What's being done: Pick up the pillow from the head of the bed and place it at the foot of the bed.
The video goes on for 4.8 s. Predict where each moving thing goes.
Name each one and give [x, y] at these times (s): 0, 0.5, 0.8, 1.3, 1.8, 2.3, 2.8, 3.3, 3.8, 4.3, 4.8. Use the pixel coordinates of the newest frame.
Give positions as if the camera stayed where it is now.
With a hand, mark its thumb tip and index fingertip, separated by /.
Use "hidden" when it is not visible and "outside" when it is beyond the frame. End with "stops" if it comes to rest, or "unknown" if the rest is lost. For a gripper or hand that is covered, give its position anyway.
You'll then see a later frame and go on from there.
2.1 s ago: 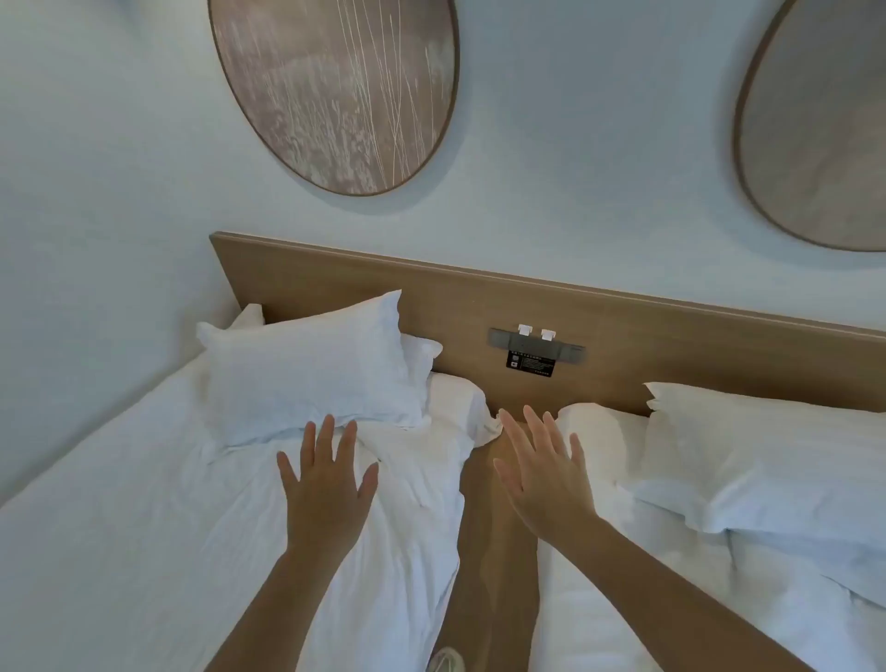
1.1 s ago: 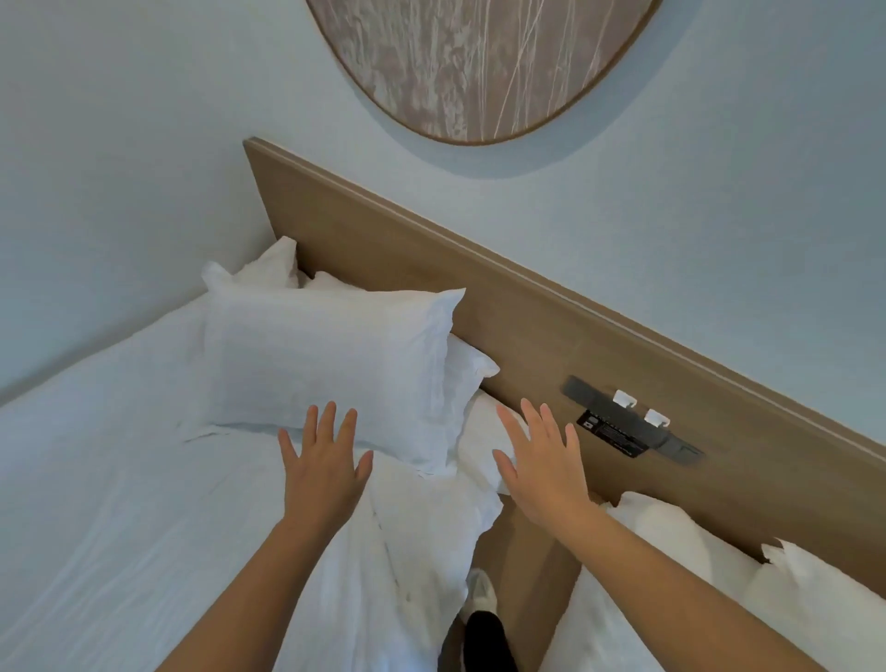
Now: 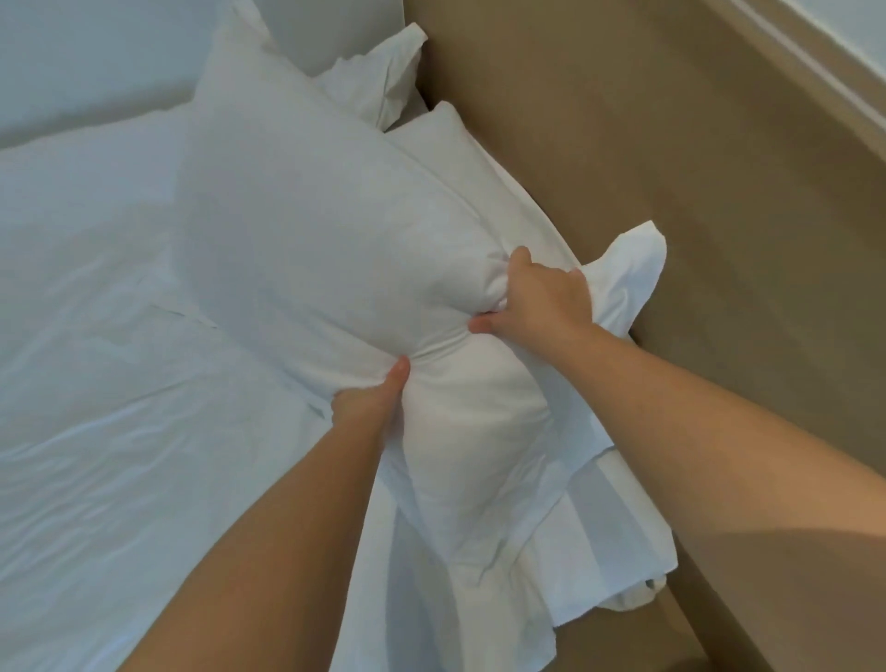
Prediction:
white pillow: [381, 284] [356, 418] [207, 641] outside [212, 671] [234, 670] outside hidden hidden outside outside
left hand: [409, 353]/[358, 396] [244, 488]/[230, 491] outside outside outside outside outside unknown
right hand: [469, 318]/[515, 278] [418, 482]/[466, 484] outside outside outside outside outside unknown

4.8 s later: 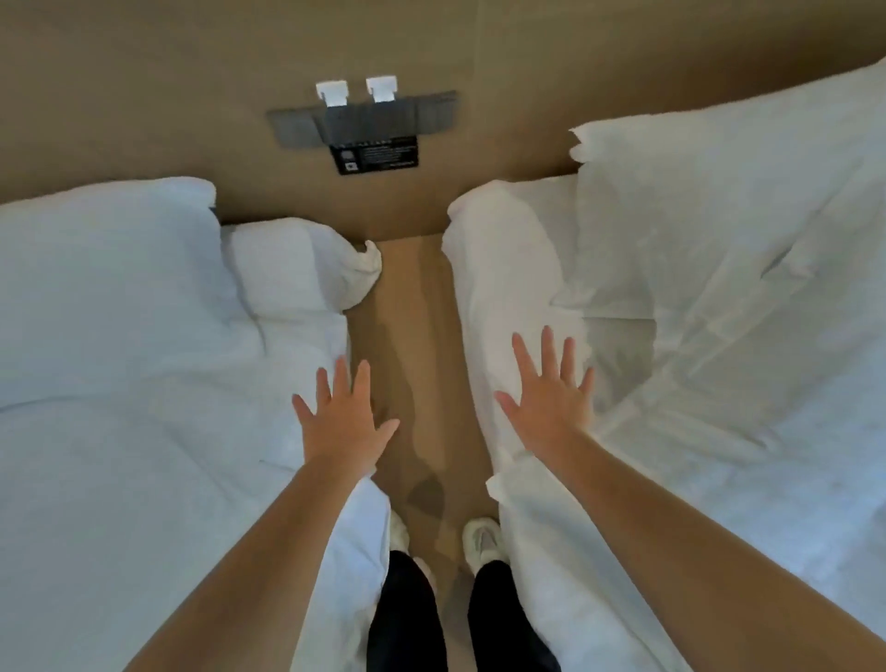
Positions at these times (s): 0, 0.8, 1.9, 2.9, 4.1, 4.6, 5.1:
white pillow: [97, 291] [97, 291] [164, 349] [193, 370] [710, 441] [710, 374] [735, 388]
left hand: [401, 409]/[360, 355] [160, 388]/[101, 385] [76, 393]/[95, 414] outside [850, 616]/[774, 582] [733, 545]/[770, 461] [613, 532]/[607, 451]
right hand: [495, 384]/[521, 329] [187, 352]/[166, 299] [102, 365]/[136, 358] [31, 309]/[35, 316] outside [744, 537]/[832, 496] [675, 533]/[737, 482]

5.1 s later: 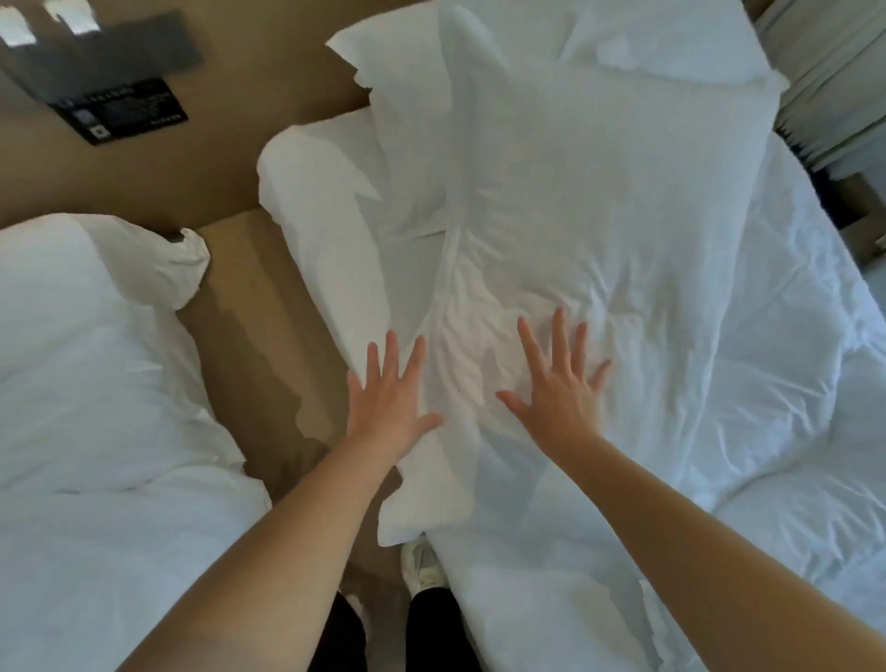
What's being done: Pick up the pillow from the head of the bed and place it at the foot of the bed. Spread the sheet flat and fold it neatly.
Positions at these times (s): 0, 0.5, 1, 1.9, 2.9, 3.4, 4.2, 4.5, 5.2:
white duvet sheet: [90, 527] [90, 527] [90, 527] outside outside outside outside outside outside
left hand: [444, 408]/[417, 332] [35, 551]/outside outside outside outside outside outside outside outside
right hand: [497, 387]/[527, 315] [119, 459]/[55, 390] [1, 419]/outside outside outside outside outside outside outside

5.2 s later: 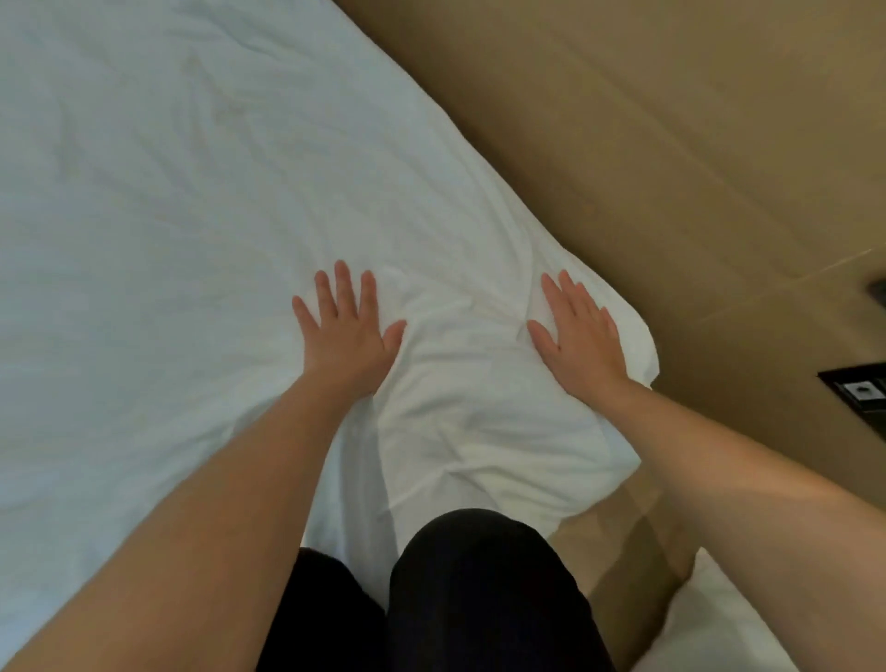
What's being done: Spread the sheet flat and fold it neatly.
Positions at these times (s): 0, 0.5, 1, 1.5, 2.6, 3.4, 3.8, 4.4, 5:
white duvet sheet: [208, 277] [274, 356] [226, 477] [60, 470] outside outside outside outside outside
left hand: [400, 319]/[363, 272] [503, 545]/[463, 454] outside/[581, 582] [463, 609]/[460, 593] [147, 563]/[103, 475] outside [46, 336]/outside [55, 328]/outside [17, 325]/outside
right hand: [533, 322]/[547, 279] [633, 512]/[636, 483] [734, 397]/[727, 412] [672, 334]/[639, 330] [348, 358]/[312, 292] [96, 106]/[55, 35] [170, 243]/[186, 212] [300, 109]/[317, 111] [250, 154]/[272, 104]

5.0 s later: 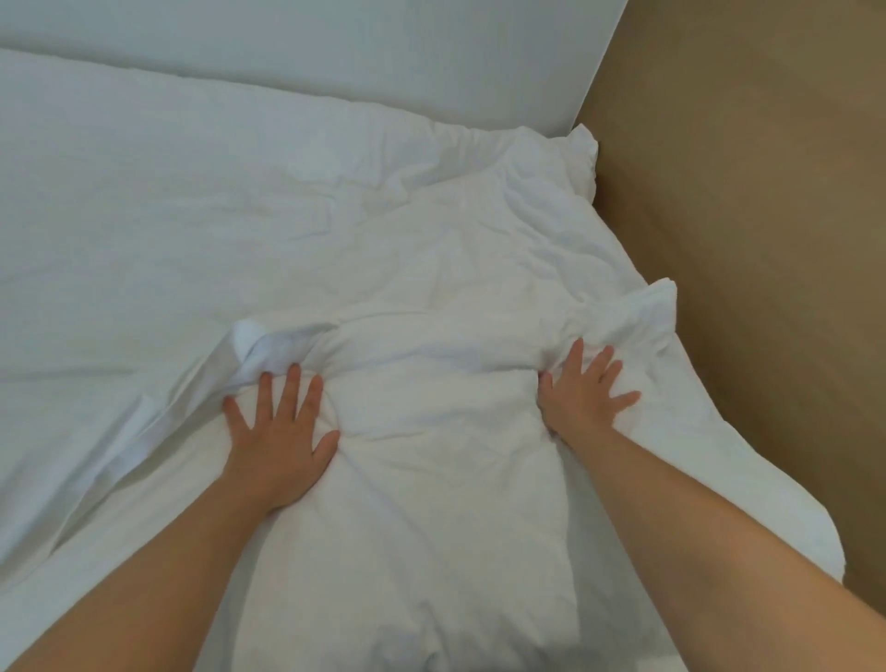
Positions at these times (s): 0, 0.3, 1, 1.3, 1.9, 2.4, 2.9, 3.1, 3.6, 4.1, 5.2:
white duvet sheet: [318, 305] [233, 313] outside outside [33, 290] [62, 289] [68, 289] [55, 298] [21, 323] outside outside
left hand: [334, 426]/[308, 372] [257, 466]/[270, 414] outside outside outside outside outside outside outside outside outside
right hand: [544, 373]/[580, 346] [351, 393]/[366, 334] [108, 368]/[90, 360] [54, 439]/[86, 369] [109, 331]/[166, 307] [132, 311]/[153, 275] [121, 316]/[158, 282] [124, 315]/[158, 281] [113, 304]/[154, 275] outside outside

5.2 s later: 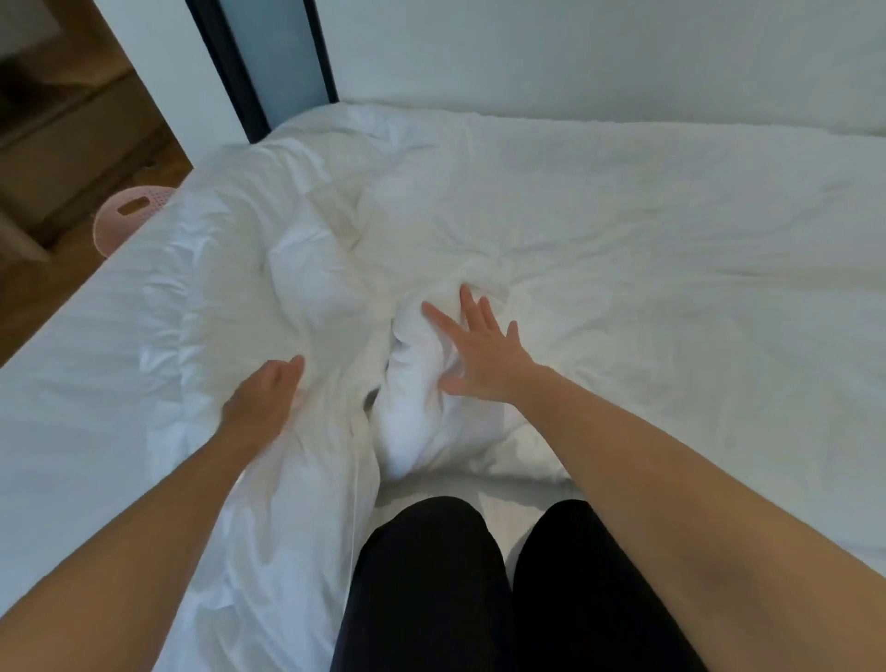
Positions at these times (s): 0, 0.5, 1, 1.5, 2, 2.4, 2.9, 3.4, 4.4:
white duvet sheet: [540, 305] [476, 301] [454, 309] [471, 288] [379, 296] [329, 314] [272, 314] [251, 311] [325, 223]
left hand: [308, 362]/[292, 376] [232, 489]/[201, 519] [159, 367]/[81, 332] [259, 408]/[198, 391] [144, 346]/[121, 345] [101, 347]/[72, 347] [42, 315]/[45, 289] [41, 359]/[21, 314] [181, 188]/[177, 170]
right hand: [445, 380]/[427, 302] [424, 406]/[399, 352] [374, 395]/[354, 356] [388, 369]/[372, 339] [301, 347]/[303, 338] [211, 379]/[224, 350] [158, 355]/[167, 332] [103, 371]/[147, 346] [260, 221]/[270, 195]

